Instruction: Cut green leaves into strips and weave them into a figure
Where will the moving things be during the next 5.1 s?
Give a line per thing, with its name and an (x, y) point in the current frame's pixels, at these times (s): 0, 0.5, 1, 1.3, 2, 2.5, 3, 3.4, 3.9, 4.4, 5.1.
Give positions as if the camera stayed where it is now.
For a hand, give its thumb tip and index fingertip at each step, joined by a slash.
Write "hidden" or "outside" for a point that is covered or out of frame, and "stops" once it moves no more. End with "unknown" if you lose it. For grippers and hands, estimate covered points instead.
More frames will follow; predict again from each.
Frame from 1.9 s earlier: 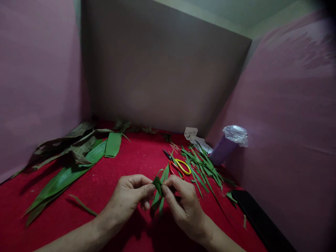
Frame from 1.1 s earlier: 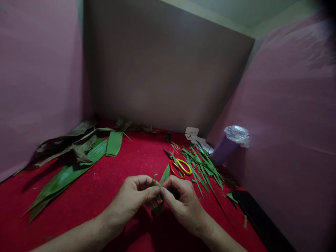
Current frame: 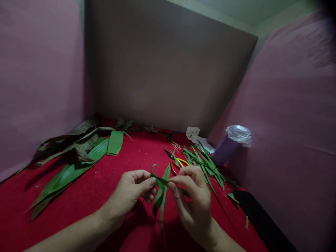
left hand: (159, 179)/(157, 186) (162, 181)/(159, 189) (162, 180)/(158, 190) (162, 181)/(158, 190) (164, 185)/(159, 193) (163, 183)/(159, 189) (164, 182)/(160, 187) (164, 183)/(159, 188) (165, 183)/(157, 193) (161, 179)/(156, 185) (164, 181)/(159, 189)
right hand: (172, 185)/(169, 183) (164, 185)/(167, 193) (163, 186)/(169, 197) (164, 188)/(170, 198) (164, 188)/(170, 198) (164, 188)/(170, 199) (164, 186)/(164, 188) (165, 185)/(167, 192) (165, 187)/(168, 194) (167, 184)/(165, 185) (164, 188)/(167, 195)

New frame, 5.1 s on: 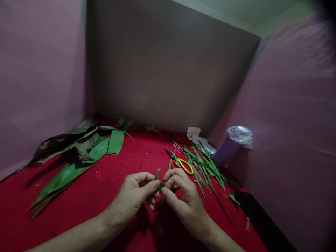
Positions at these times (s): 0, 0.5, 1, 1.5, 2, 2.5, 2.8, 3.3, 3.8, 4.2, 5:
knotted leaf figure with long tails: (160, 185) (159, 191) (159, 189) (160, 185) (160, 185) (158, 174) (154, 165) (154, 163) (156, 173) (156, 176) (142, 169)
left hand: (165, 181)/(160, 190) (162, 184)/(162, 195) (163, 181)/(160, 193) (167, 191)/(159, 191) (164, 186)/(159, 193) (149, 165)/(148, 169) (138, 154)/(136, 155) (134, 153)/(132, 155) unknown
right hand: (165, 188)/(168, 196) (165, 189)/(170, 197) (164, 189)/(169, 195) (166, 190)/(172, 196) (164, 191)/(171, 197) (164, 183)/(167, 178) (168, 177)/(170, 175) (178, 172)/(179, 173) (179, 191)/(176, 188) (175, 185)/(180, 192) (183, 162)/(185, 172)

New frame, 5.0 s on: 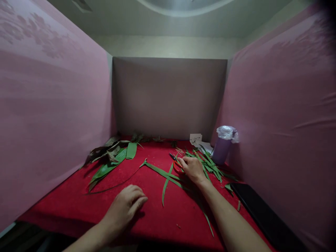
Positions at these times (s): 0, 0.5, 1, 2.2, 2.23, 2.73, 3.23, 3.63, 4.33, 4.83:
wide rectangular leaf piece: (131, 150) (131, 150) (131, 150) (136, 141) (136, 141) (165, 160) (165, 166) (166, 166) (172, 161) (167, 162)
narrower rectangular leaf piece: hidden hidden hidden hidden hidden hidden hidden (159, 159) (150, 151) (152, 152)
left hand: (145, 195)/(147, 199) (141, 165)/(142, 163) (133, 161)/(137, 161) unknown
right hand: (179, 158)/(182, 167) (178, 159)/(182, 168) (178, 160)/(183, 170) (177, 159)/(178, 167) (176, 159)/(178, 166) (164, 150)/(164, 154) (166, 158)/(167, 162) (167, 162)/(166, 164) (174, 156)/(178, 164) (170, 158)/(167, 159)

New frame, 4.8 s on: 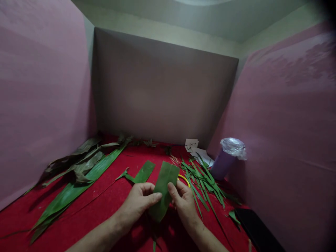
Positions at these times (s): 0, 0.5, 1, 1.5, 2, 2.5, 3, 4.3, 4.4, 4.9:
wide rectangular leaf piece: (164, 190) (160, 204) (153, 200) (161, 192) (162, 190) (163, 190) (151, 194) (154, 196) (153, 194) (149, 190)
left hand: (165, 195)/(162, 199) (155, 182)/(159, 193) (156, 188)/(156, 188) (160, 195)/(164, 194) (157, 186)/(165, 193) (155, 184)/(165, 195) (149, 179)/(146, 182) (158, 190)/(158, 190) (157, 190)/(158, 190) (153, 185)/(152, 186)
right hand: (168, 184)/(163, 183) (172, 197)/(161, 194) (166, 203)/(155, 202) (165, 194)/(162, 196) (166, 193)/(165, 199) (166, 192)/(166, 199) (167, 198)/(161, 200) (162, 190)/(164, 199) (162, 190)/(164, 199) (180, 176)/(178, 181)

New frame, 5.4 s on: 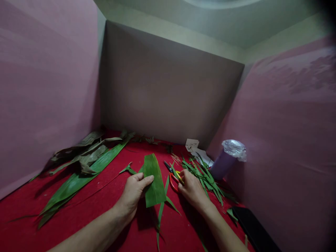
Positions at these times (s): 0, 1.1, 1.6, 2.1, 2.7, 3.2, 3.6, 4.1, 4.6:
wide rectangular leaf piece: (154, 181) (154, 182) (153, 181) (156, 184) (157, 186) (158, 187) (159, 189) (158, 190) (166, 182)
red and yellow scissors: (174, 174) (186, 150) (180, 175) (173, 196) (174, 200) (176, 198) (177, 198) (177, 199) (186, 193)
left hand: (157, 176)/(155, 178) (157, 178)/(155, 180) (156, 176)/(154, 178) (160, 180)/(160, 179) (161, 182)/(160, 182) (161, 182)/(159, 183) (161, 183)/(159, 185) (162, 183)/(158, 187) (142, 163)/(142, 174)
right hand: (183, 183)/(180, 179) (186, 154)/(190, 149) (173, 160)/(175, 161) (163, 183)/(169, 172) (163, 184)/(170, 171) (162, 184)/(170, 171) (164, 184)/(171, 171) (164, 184)/(171, 172) (172, 177)/(179, 168)

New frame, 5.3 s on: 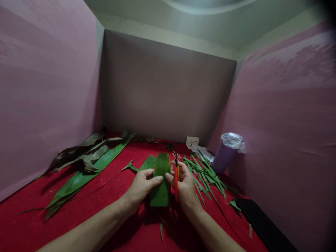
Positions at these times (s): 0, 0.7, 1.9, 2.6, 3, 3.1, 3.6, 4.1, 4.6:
left hand: (166, 178)/(166, 176) (163, 173)/(162, 173) (164, 175)/(159, 179) (163, 175)/(156, 179) (163, 176)/(156, 179) (164, 177)/(156, 180) (163, 173)/(160, 179) stops
right hand: (167, 173)/(174, 163) (165, 174)/(172, 163) (162, 178)/(170, 164) (163, 177)/(169, 165) (162, 177)/(170, 165) (162, 178)/(170, 165) (165, 175)/(172, 164) stops

